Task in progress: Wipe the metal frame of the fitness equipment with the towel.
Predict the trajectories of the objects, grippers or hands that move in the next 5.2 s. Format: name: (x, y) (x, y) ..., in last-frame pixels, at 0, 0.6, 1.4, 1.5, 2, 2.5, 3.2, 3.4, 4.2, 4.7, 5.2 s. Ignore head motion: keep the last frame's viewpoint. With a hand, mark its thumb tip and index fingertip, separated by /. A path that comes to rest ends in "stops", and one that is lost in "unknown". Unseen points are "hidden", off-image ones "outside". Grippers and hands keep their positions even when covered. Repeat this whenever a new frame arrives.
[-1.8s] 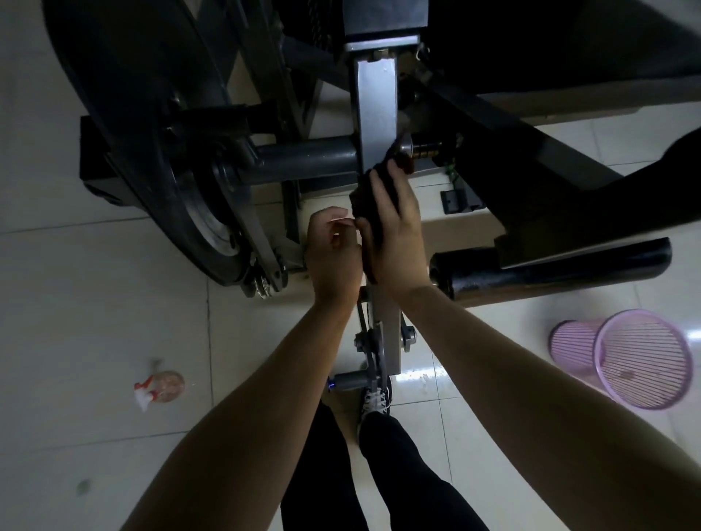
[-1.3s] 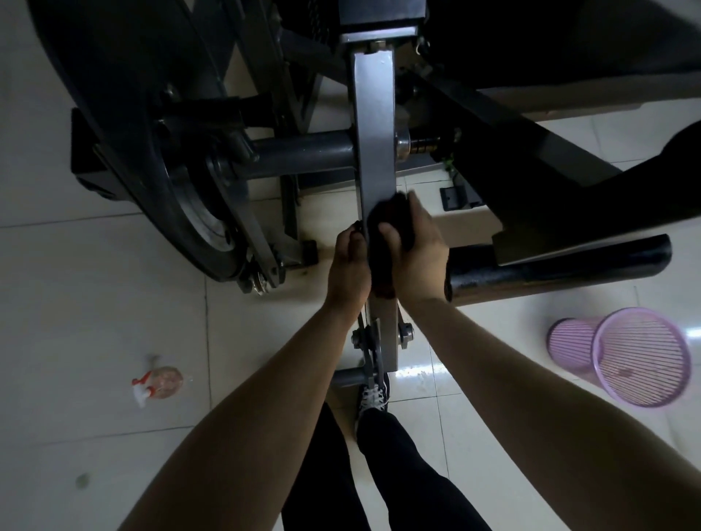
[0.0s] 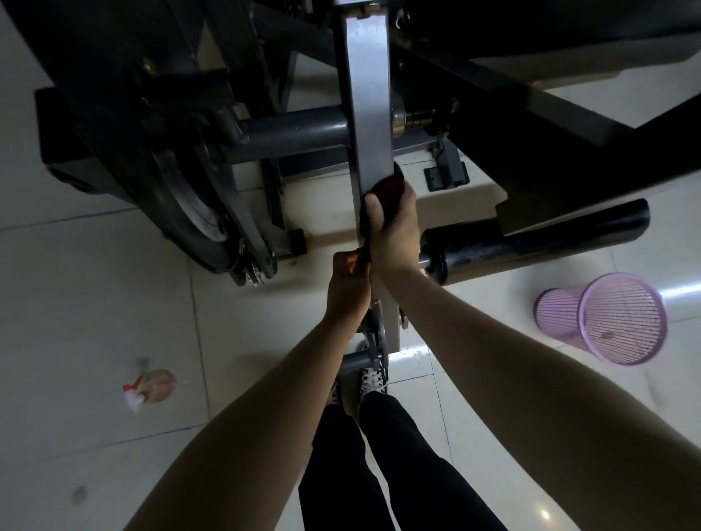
dark red towel: (386, 197) (371, 216) (363, 228) (363, 229) (370, 176) (369, 235) (395, 160) (398, 198) (399, 239) (402, 298) (372, 292)
left hand: (368, 250)/(365, 258) (378, 257)/(360, 241) (358, 249)/(362, 236) (363, 251)/(361, 233) (373, 199)/(355, 187) (372, 261)/(365, 255) (366, 224)/(363, 184) (360, 234)/(348, 197) (374, 278)/(364, 263) (374, 309)/(367, 293) (369, 318)/(377, 313)
right hand: (370, 197)/(390, 183) (356, 211)/(364, 211) (386, 207)/(380, 186) (398, 202)/(385, 189) (401, 200)/(382, 202) (393, 236)/(391, 201) (410, 173)/(423, 146) (397, 220)/(409, 188) (385, 250)/(406, 235) (396, 296)/(408, 290) (379, 312)/(375, 293)

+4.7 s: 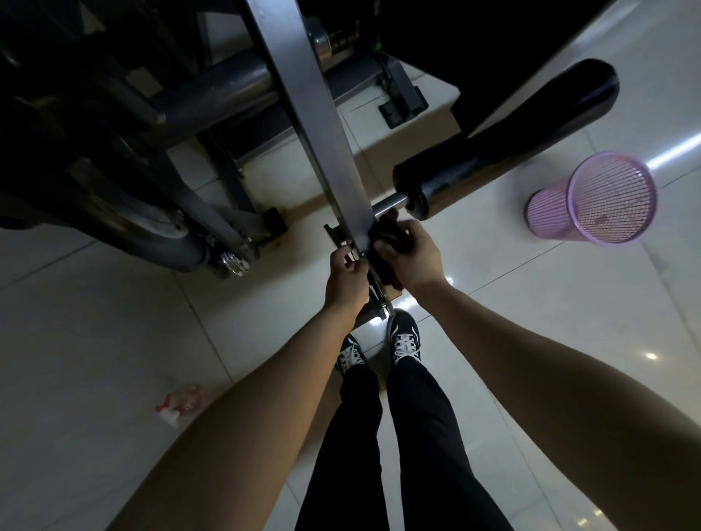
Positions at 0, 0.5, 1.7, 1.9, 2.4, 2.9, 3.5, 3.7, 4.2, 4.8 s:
dark red towel: (388, 241) (355, 244) (397, 303) (420, 316) (463, 190) (445, 192) (477, 184) (438, 207) (377, 204) (347, 258)
left hand: (363, 260)/(353, 247) (362, 271)/(368, 264) (384, 294)/(371, 276) (409, 291)/(406, 272) (433, 215)/(420, 192) (428, 209)/(421, 199) (431, 225)/(417, 197) (437, 230)/(426, 202) (360, 252)/(351, 228) (348, 270)/(343, 249)
right hand: (380, 241)/(391, 231) (368, 261)/(359, 244) (392, 297)/(390, 306) (431, 314)/(417, 316) (481, 177)/(475, 164) (431, 189)/(423, 176) (458, 173)/(449, 165) (434, 198)/(425, 196) (390, 191)/(371, 189) (346, 243)/(334, 246)

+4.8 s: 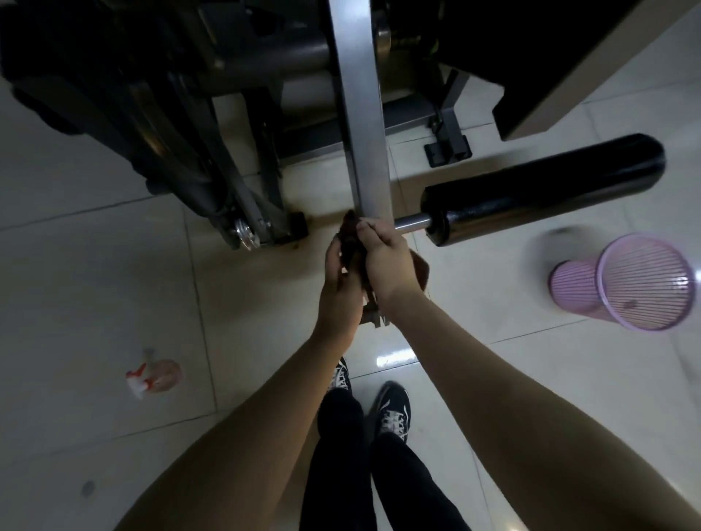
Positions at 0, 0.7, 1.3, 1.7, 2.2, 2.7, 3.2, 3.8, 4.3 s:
dark red towel: (355, 243) (349, 209) (332, 117) (369, 142) (363, 192) outside (372, 137) (306, 58) (236, 31)
left hand: (354, 259)/(354, 237) (356, 218)/(364, 219) (345, 135)/(341, 138) (376, 175)/(388, 137) (377, 219)/(378, 184) (373, 28)/outside (390, 168)/(408, 142) (290, 87)/(280, 63) (239, 112)/(187, 67)
right hand: (358, 228)/(345, 228) (385, 187)/(377, 194) (388, 134)/(372, 133) (401, 152)/(377, 148) (390, 147)/(374, 149) (404, 131)/(378, 152) (422, 154)/(394, 161) (316, 72)/(331, 45) (236, 32)/outside

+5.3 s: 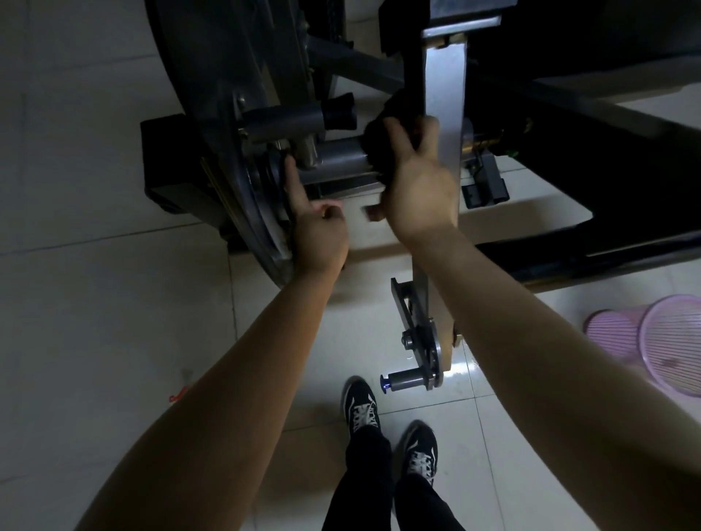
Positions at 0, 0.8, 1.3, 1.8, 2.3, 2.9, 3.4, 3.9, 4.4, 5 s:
dark red towel: (386, 142) (382, 138) (349, 178) (279, 60) (333, 83) (338, 121) (351, 135) (345, 138) (398, 119) (384, 137)
left hand: (331, 211)/(285, 165) (336, 213)/(290, 164) (303, 199)/(307, 164) (208, 45)/outside (230, 89)/outside (203, 47)/outside (206, 67)/outside (206, 88)/(210, 5) (301, 118)/(301, 68) (294, 130)/(300, 84)
right hand: (392, 186)/(388, 120) (398, 187)/(389, 125) (338, 201)/(347, 151) (227, 110)/(229, 77) (334, 104)/(330, 62) (315, 79)/(315, 92) (363, 126)/(358, 118) (354, 132)/(336, 120) (402, 150)/(414, 85) (403, 171)/(390, 116)

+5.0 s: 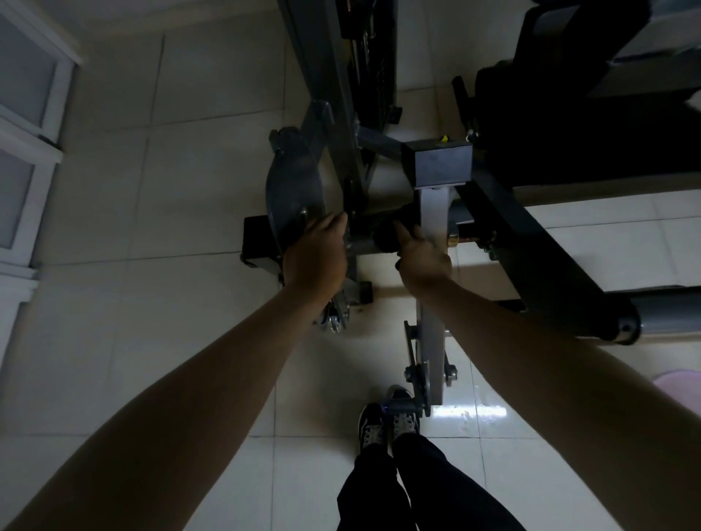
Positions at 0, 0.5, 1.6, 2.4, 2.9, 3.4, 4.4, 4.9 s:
dark red towel: (394, 232) (383, 279) (298, 183) (308, 168) (308, 150) (306, 145) (289, 176) (288, 157)
left hand: (332, 238)/(339, 209) (337, 238)/(342, 211) (269, 140)/(272, 135) (292, 132)/(294, 126) (297, 125)/(301, 125) (298, 126)/(301, 126) (282, 122)/(307, 156) (272, 162)/(290, 169)
right hand: (406, 256)/(400, 218) (386, 263)/(375, 265) (292, 158)/(289, 146) (304, 159)/(303, 164) (307, 148)/(301, 141) (309, 142)/(298, 132) (293, 176)/(279, 160) (285, 159)/(277, 146)

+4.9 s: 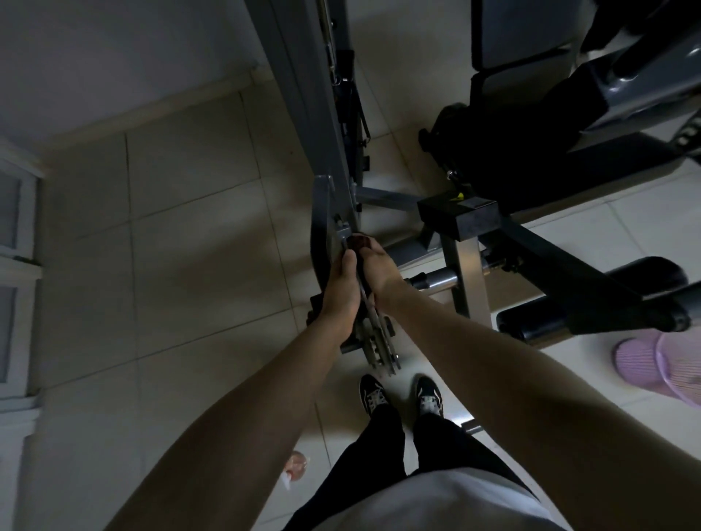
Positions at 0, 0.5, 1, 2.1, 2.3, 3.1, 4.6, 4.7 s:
dark red towel: (358, 245) (376, 308) (379, 323) (367, 303) (345, 266) (307, 299) (342, 252) (334, 242)
left hand: (348, 253)/(354, 252) (354, 254)/(357, 266) (362, 272)/(363, 277) (356, 303)/(361, 298) (341, 288)/(348, 285) (287, 287)/(299, 284) (344, 278)/(355, 274) (334, 260)/(347, 259)
right hand: (358, 248)/(345, 238) (380, 315)/(367, 293) (373, 330)/(370, 311) (359, 312)/(365, 298) (341, 278)/(352, 255) (306, 311)/(310, 278) (339, 250)/(343, 231) (331, 240)/(336, 221)

